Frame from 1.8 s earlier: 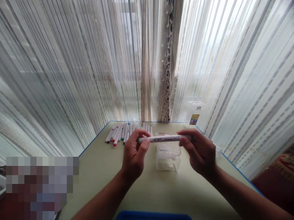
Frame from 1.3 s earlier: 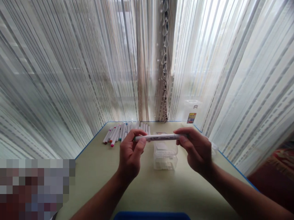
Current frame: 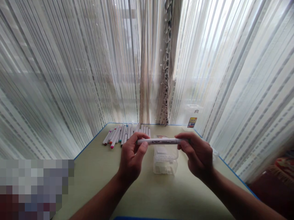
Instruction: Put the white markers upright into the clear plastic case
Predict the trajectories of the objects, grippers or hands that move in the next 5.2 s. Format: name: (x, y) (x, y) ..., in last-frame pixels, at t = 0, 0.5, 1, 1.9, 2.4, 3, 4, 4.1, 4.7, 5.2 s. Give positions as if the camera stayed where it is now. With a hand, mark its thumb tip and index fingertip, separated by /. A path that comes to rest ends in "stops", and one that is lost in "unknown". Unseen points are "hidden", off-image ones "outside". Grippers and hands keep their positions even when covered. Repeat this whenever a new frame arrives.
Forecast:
left hand: (147, 140)/(149, 141) (149, 139)/(149, 142) (150, 140)/(149, 144) (148, 140)/(148, 143) (147, 140)/(149, 145) (147, 140)/(151, 145) (149, 141)/(153, 144) (152, 142)/(153, 146) (148, 138)/(150, 142) (145, 137)/(150, 142)
right hand: (182, 141)/(176, 139) (177, 142)/(176, 141) (177, 139)/(177, 143) (176, 141)/(172, 143) (182, 137)/(174, 145) (182, 139)/(174, 145) (182, 142)/(175, 145) (181, 142)/(176, 145) (178, 141)/(174, 145) (186, 138)/(179, 142)

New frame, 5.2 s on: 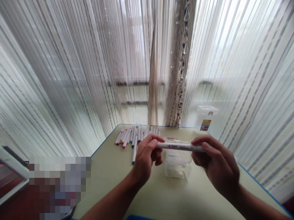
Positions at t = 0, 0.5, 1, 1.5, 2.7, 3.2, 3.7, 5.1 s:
white marker with green ends: (177, 146) (177, 141) (176, 140) (176, 146) (176, 147) (177, 147) (177, 147) (178, 138)
left hand: (158, 139)/(162, 143) (152, 136)/(160, 137) (154, 136)/(160, 137) (165, 140)/(162, 145) (161, 146)/(162, 145) (163, 146)/(162, 146) (162, 145)/(162, 145) (153, 134)/(160, 135)
right hand: (201, 141)/(193, 145) (206, 135)/(196, 140) (199, 139)/(193, 139) (189, 144)/(188, 148) (189, 151)/(186, 146) (190, 150)/(186, 147) (191, 147)/(186, 147) (204, 133)/(192, 133)

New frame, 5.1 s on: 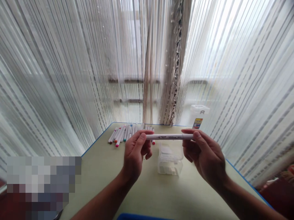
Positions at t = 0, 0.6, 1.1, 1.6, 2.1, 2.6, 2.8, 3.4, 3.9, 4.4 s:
left hand: (146, 133)/(153, 134) (149, 134)/(153, 134) (150, 135)/(150, 133) (145, 137)/(151, 130) (148, 136)/(152, 132) (155, 137)/(154, 137) (158, 139)/(154, 140) (154, 137)/(157, 138) (157, 139)/(157, 138) (149, 134)/(153, 132)
right hand: (194, 132)/(184, 132) (193, 132)/(185, 133) (190, 137)/(185, 132) (193, 137)/(185, 131) (192, 135)/(186, 131) (187, 137)/(185, 136) (183, 139)/(186, 140) (186, 136)/(182, 136) (182, 139)/(181, 137) (190, 133)/(180, 134)

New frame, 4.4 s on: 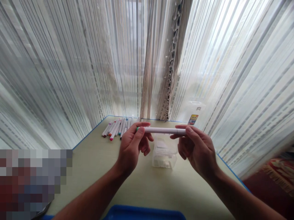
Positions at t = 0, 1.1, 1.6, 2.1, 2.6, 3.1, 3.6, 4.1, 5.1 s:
left hand: (145, 128)/(149, 126) (148, 130)/(150, 129) (151, 131)/(151, 132) (141, 127)/(148, 127) (152, 131)/(151, 130) (146, 127)/(149, 126) (145, 126)/(150, 124) (154, 132)/(154, 132) (154, 132)/(153, 130)
right hand: (187, 128)/(177, 129) (182, 130)/(179, 129) (176, 134)/(176, 132) (187, 127)/(179, 127) (179, 131)/(180, 131) (183, 129)/(178, 127) (190, 125)/(179, 125) (178, 133)/(182, 132) (176, 134)/(179, 131)

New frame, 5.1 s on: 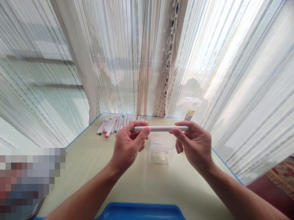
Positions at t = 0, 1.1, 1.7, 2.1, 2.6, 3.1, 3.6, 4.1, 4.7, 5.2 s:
left hand: (150, 128)/(149, 126) (151, 129)/(149, 126) (140, 121)/(146, 118) (138, 121)/(147, 120) (145, 124)/(147, 126) (144, 126)/(146, 125) (135, 123)/(145, 124) (145, 124)/(147, 125) (144, 123)/(145, 122) (140, 122)/(140, 122)
right hand: (173, 130)/(175, 126) (174, 129)/(175, 126) (186, 123)/(175, 119) (187, 122)/(175, 120) (174, 130)/(176, 124) unknown

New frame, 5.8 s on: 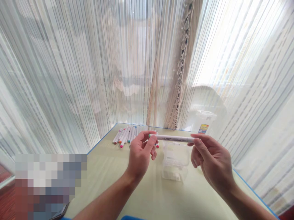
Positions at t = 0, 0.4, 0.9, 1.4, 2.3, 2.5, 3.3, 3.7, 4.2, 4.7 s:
white marker with green ends: (174, 138) (174, 141) (174, 142) (175, 141) (175, 140) (176, 140) (177, 138) (178, 138) (186, 138) (189, 141)
left hand: (157, 135)/(156, 135) (159, 137)/(159, 138) (160, 138)/(159, 138) (159, 138)/(160, 139) (157, 136)/(159, 138) (158, 136)/(157, 137) (156, 135)/(155, 135) (156, 136)/(155, 135) (167, 149)/(172, 139) (170, 154)/(177, 142)
right hand: (195, 141)/(192, 135) (192, 143)/(188, 139) (190, 144)/(187, 140) (194, 141)/(189, 139) (195, 141)/(191, 139) (196, 141)/(193, 139) (199, 139)/(197, 138) (202, 137)/(198, 137) (200, 134)/(197, 133) (198, 134)/(195, 134)

